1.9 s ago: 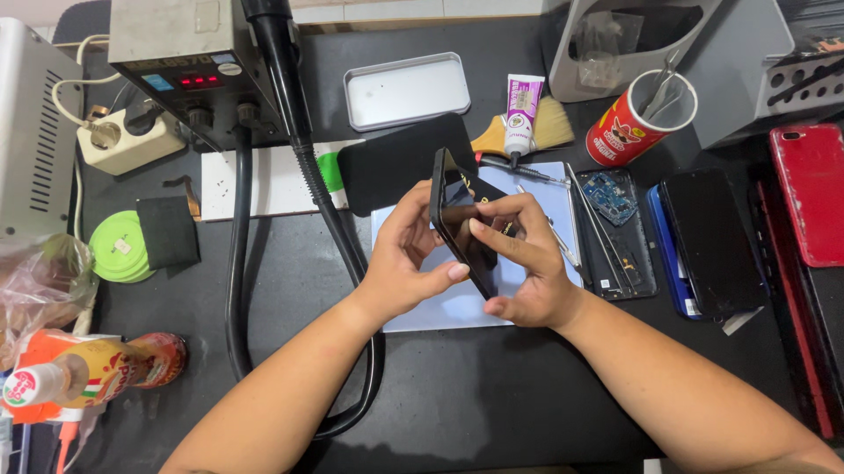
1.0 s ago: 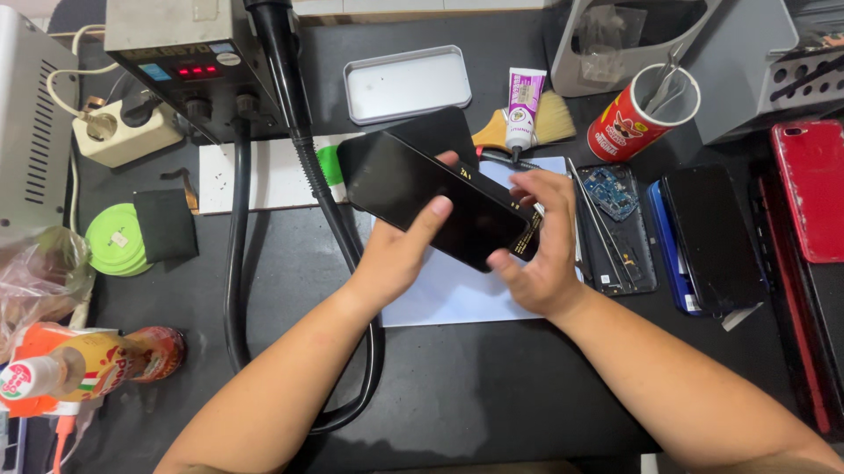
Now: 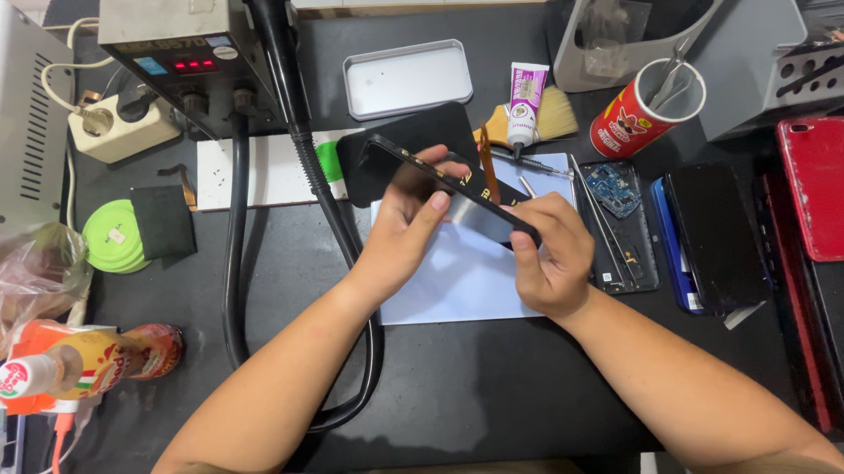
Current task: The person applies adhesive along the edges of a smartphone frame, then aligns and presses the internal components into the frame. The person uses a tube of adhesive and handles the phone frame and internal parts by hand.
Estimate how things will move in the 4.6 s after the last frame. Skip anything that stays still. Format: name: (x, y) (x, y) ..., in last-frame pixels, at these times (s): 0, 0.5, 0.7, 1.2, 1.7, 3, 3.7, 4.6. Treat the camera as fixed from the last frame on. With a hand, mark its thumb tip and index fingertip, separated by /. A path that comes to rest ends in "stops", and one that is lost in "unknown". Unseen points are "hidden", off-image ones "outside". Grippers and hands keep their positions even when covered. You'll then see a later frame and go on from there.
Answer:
opened smartphone frame: (452, 194) (437, 192) (419, 190) (429, 213) (439, 220) (443, 226) (424, 216) (443, 226)
left hand: (445, 198)/(441, 153) (415, 194)/(458, 156) (411, 173)/(435, 141) (406, 201)/(470, 162) (416, 199)/(479, 180) (450, 213)/(482, 196) (408, 186)/(456, 176) (447, 210)/(478, 197)
right hand: (515, 227)/(513, 210) (493, 242)/(489, 219) (486, 257)/(494, 216) (525, 207)/(514, 181) (514, 213)/(499, 211) (506, 209)/(495, 211) (518, 208)/(503, 214) (508, 215)/(490, 210)

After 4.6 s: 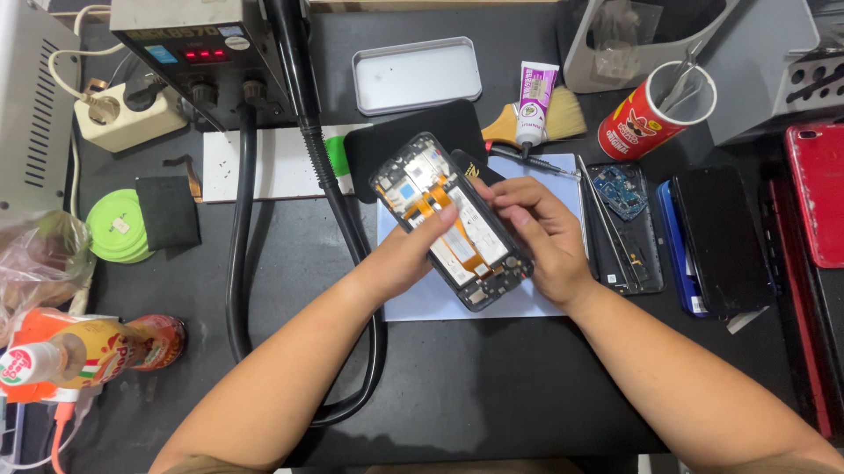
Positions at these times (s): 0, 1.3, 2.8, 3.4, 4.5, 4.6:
opened smartphone frame: (451, 221) (458, 229) (474, 239) (476, 243) (485, 231) (483, 243)
left hand: (456, 205)/(487, 193) (470, 216)/(497, 203) (466, 220)/(460, 166) (457, 203)/(463, 172) (401, 212)/(399, 134) (399, 187)/(373, 125)
right hand: (516, 212)/(497, 207) outside (533, 258)/(457, 251) (529, 249)/(452, 260) (516, 292)/(491, 216) (497, 293)/(490, 211)

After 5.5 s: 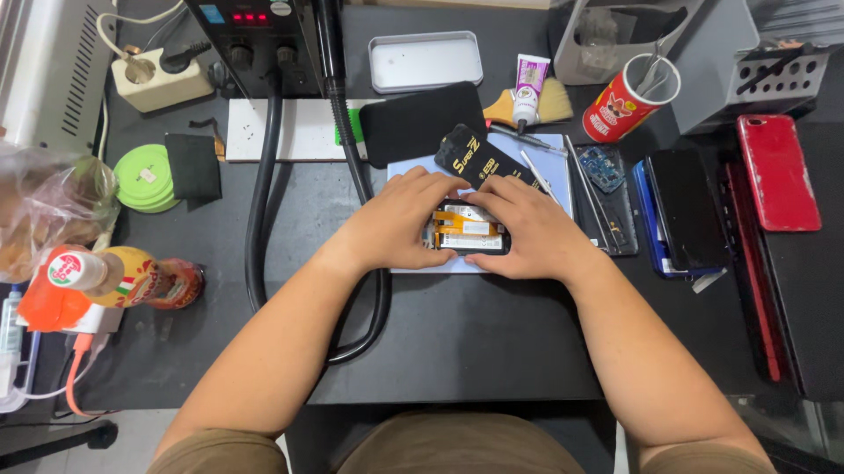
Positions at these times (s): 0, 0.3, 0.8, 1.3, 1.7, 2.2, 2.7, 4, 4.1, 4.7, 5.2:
opened smartphone frame: (459, 226) (458, 229) (466, 225) (470, 225) (481, 204) (519, 155) (575, 123) (463, 233) (463, 232) (470, 229) (469, 230)
black rubber pad: (422, 125) (422, 125) (422, 125) (432, 113) (435, 110) (432, 112) (477, 106) (473, 259) stops
left hand: (448, 256)/(465, 186) (448, 258)/(465, 190) (452, 258)/(464, 180) (415, 138)/(407, 88) (414, 135)/(409, 96) (406, 131)/(400, 94) (446, 145)/(442, 90) (442, 267)/(461, 188) (441, 265)/(460, 188) (444, 260)/(462, 192) (442, 261)/(457, 195)
right hand: (472, 263)/(464, 199) (473, 267)/(466, 202) (483, 255)/(480, 192) (488, 267)/(479, 200) (492, 242)/(492, 177) (506, 200)/(542, 129) (544, 168)/(605, 108) (487, 264)/(470, 197) (487, 262)/(470, 196) (494, 267)/(479, 191) (502, 207)/(503, 166)

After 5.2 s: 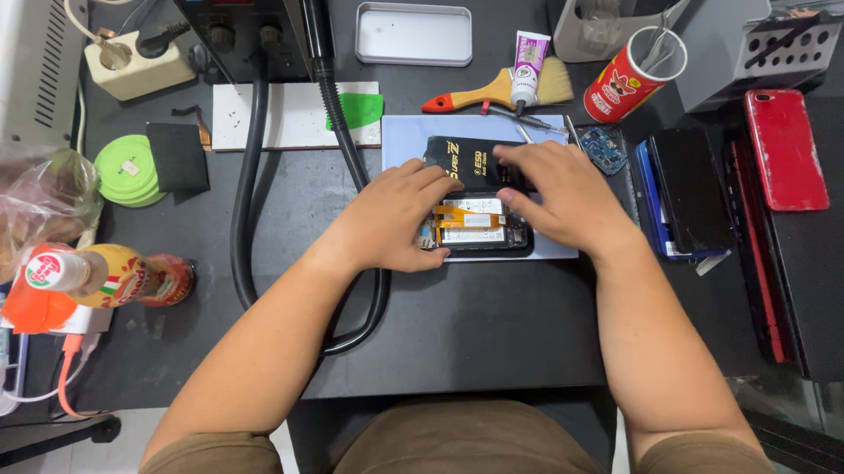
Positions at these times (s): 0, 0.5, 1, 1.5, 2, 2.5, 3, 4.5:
black Super Z screen protector sheet: (477, 163) (472, 146) (472, 146) stops
thin silver craft knife: (526, 134) (526, 134) (526, 134) (526, 134) (526, 134) (526, 134) (527, 155) (535, 171)
left hand: (440, 255)/(455, 187) (462, 265)/(460, 181) (456, 211)/(439, 165) (415, 174)/(420, 163) (460, 243)/(469, 182) (462, 261)/(478, 194) stops
right hand: (502, 198)/(502, 156) (481, 216)/(470, 178) (480, 212)/(476, 171) (482, 211)/(479, 170) (552, 142)/(568, 126) (541, 153)/(544, 129) (536, 154)/(533, 137) (620, 158)/(630, 142)

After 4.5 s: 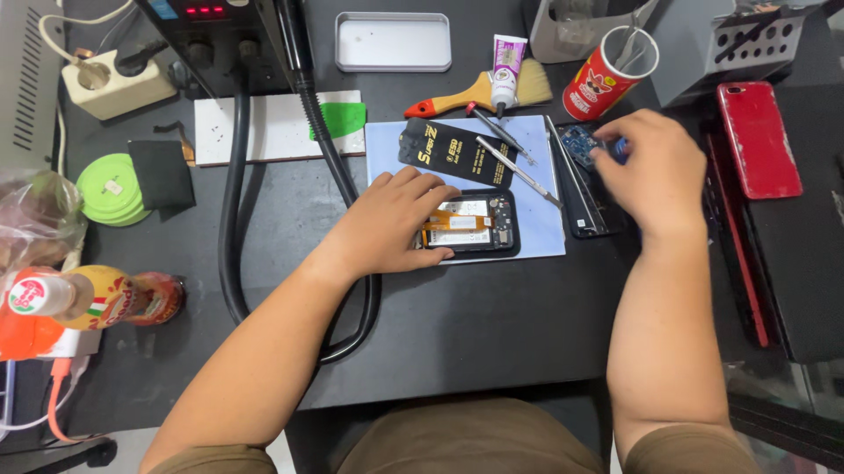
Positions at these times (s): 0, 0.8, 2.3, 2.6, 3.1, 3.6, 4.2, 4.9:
small blue charging circuit board: (615, 149) (597, 145) (500, 159) (495, 170) (503, 169) (494, 201) stops
right hand: (598, 152)/(606, 136) (587, 159)/(592, 133) (513, 164)/(514, 159) (501, 180)/(500, 171) (498, 182)/(491, 162) (500, 202)/(498, 184) (495, 202)/(488, 183) (499, 203)/(494, 189)

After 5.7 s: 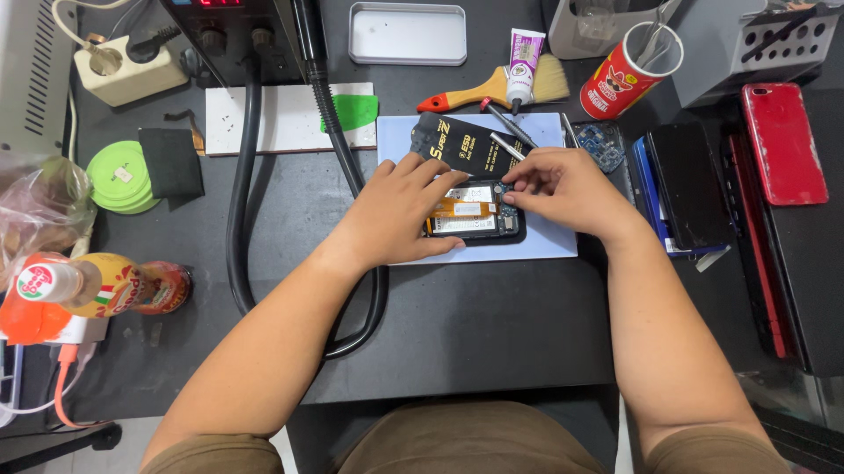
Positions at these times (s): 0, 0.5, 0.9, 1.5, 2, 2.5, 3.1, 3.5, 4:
right hand: (509, 203)/(505, 186) (513, 204)/(508, 188) (511, 205)/(508, 186) (515, 209)/(512, 193) (517, 203)/(511, 189) (524, 202)/(511, 196) (520, 207)/(510, 196) (531, 198)/(519, 184) (516, 216)/(503, 199)

